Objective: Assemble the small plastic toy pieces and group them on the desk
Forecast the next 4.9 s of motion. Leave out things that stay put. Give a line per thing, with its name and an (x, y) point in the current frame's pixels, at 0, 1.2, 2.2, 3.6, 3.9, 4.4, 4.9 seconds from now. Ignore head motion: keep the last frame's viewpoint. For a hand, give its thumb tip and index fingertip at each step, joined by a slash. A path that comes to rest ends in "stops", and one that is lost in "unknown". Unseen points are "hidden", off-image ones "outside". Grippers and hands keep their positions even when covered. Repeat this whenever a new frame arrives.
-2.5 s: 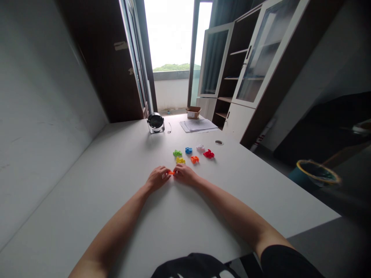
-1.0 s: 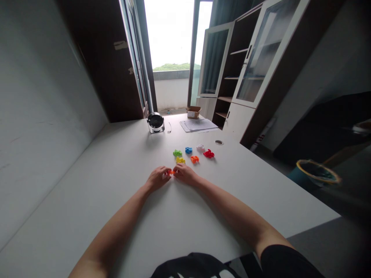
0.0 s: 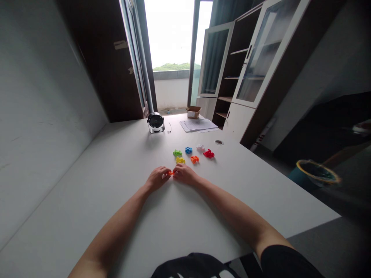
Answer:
right hand: (175, 176)/(174, 174) (175, 174)/(175, 175) (175, 174)/(174, 174) (175, 174)/(175, 173) (174, 173)/(174, 172) (174, 174)/(174, 173) (177, 168)/(175, 167)

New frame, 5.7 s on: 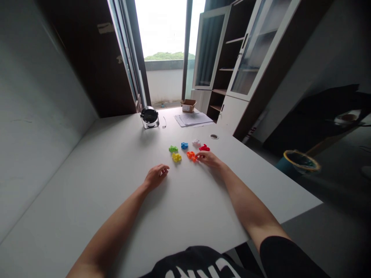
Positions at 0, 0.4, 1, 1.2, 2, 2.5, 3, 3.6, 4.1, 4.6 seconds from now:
right hand: (198, 159)/(196, 158) (197, 157)/(199, 156) (196, 156)/(201, 159) (197, 151)/(201, 156) (158, 182)/(157, 166) stops

